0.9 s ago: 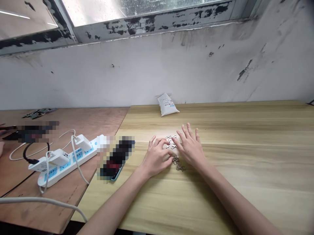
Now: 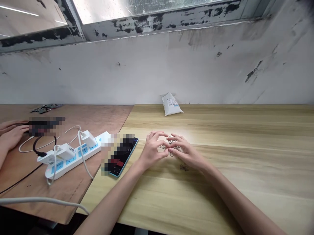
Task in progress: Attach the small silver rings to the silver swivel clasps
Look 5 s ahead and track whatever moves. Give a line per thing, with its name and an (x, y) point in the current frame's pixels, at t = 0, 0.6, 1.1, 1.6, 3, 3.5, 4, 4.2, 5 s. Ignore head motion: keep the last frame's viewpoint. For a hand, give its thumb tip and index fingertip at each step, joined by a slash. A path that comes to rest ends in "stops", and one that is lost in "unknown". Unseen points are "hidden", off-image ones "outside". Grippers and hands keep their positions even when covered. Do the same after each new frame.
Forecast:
left hand: (167, 148)/(169, 149) (163, 145)/(164, 146) (164, 143)/(166, 144) (163, 146)/(164, 148) (182, 158)/(180, 162) (169, 143)/(169, 144) (170, 143)/(170, 145) (170, 145)/(170, 145) (167, 147)/(168, 148)
right hand: (169, 150)/(166, 151) (170, 149)/(168, 146) (170, 146)/(168, 144) (173, 144)/(171, 145) (184, 134)/(180, 134) (171, 146)/(167, 143) (171, 144)/(169, 146) stops

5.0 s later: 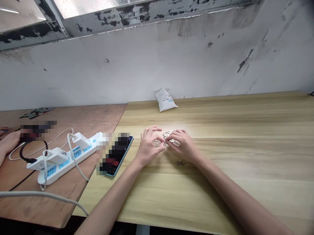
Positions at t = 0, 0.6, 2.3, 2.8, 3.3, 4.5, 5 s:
right hand: (166, 141)/(166, 143) (165, 143)/(164, 140) (170, 137)/(168, 137) (172, 135)/(171, 138) (171, 136)/(171, 139) (175, 131)/(173, 134) unknown

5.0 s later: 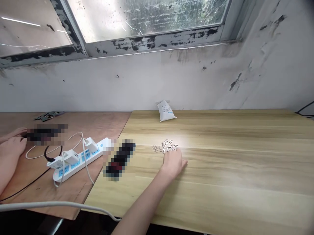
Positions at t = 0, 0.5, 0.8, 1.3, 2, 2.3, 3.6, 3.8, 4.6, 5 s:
left hand: (185, 160)/(178, 155) (179, 158)/(179, 159) (180, 160)/(180, 160) (170, 152)/(169, 152) (166, 151)/(167, 152) (165, 152)/(165, 152) (162, 150)/(163, 153) (163, 148)/(162, 151) (165, 149)/(164, 154) (166, 153)/(165, 155)

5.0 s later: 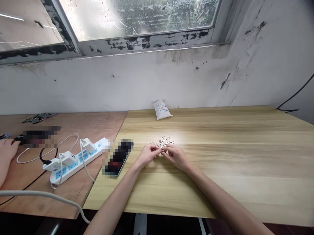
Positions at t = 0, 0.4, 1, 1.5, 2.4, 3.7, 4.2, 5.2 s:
left hand: (164, 150)/(163, 153) (161, 149)/(159, 150) (159, 148)/(160, 148) (160, 149)/(160, 150) (158, 147)/(159, 148) (161, 149)/(160, 150) stops
right hand: (162, 153)/(160, 153) (162, 152)/(161, 154) (170, 142)/(163, 147) (161, 150)/(162, 149) (162, 149)/(161, 153) stops

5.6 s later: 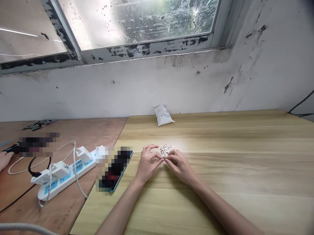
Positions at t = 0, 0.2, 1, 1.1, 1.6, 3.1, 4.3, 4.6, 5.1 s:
left hand: (163, 159)/(162, 161) (163, 159)/(162, 161) (164, 158)/(166, 156) (164, 157)/(166, 156) (161, 158)/(163, 161) (163, 156)/(163, 157) (161, 159)/(163, 158) (159, 158)/(160, 158) (162, 159)/(164, 159)
right hand: (166, 159)/(164, 162) (166, 160)/(164, 162) (167, 157)/(164, 160) (167, 157)/(164, 160) (166, 157)/(166, 162) (168, 155)/(165, 159) (172, 155)/(171, 157) (167, 158)/(164, 156) (168, 157)/(166, 159)

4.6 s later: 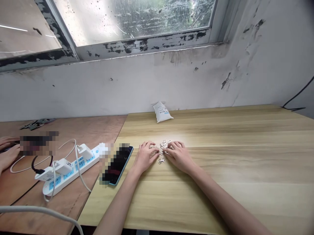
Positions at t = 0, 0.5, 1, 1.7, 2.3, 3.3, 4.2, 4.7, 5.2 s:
left hand: (158, 153)/(160, 153) (162, 154)/(163, 154) (161, 154)/(162, 155) (163, 153)/(162, 155) (127, 154)/(128, 156) (163, 152)/(162, 154) (161, 153)/(161, 155) (161, 154)/(161, 156) (160, 150)/(159, 151)

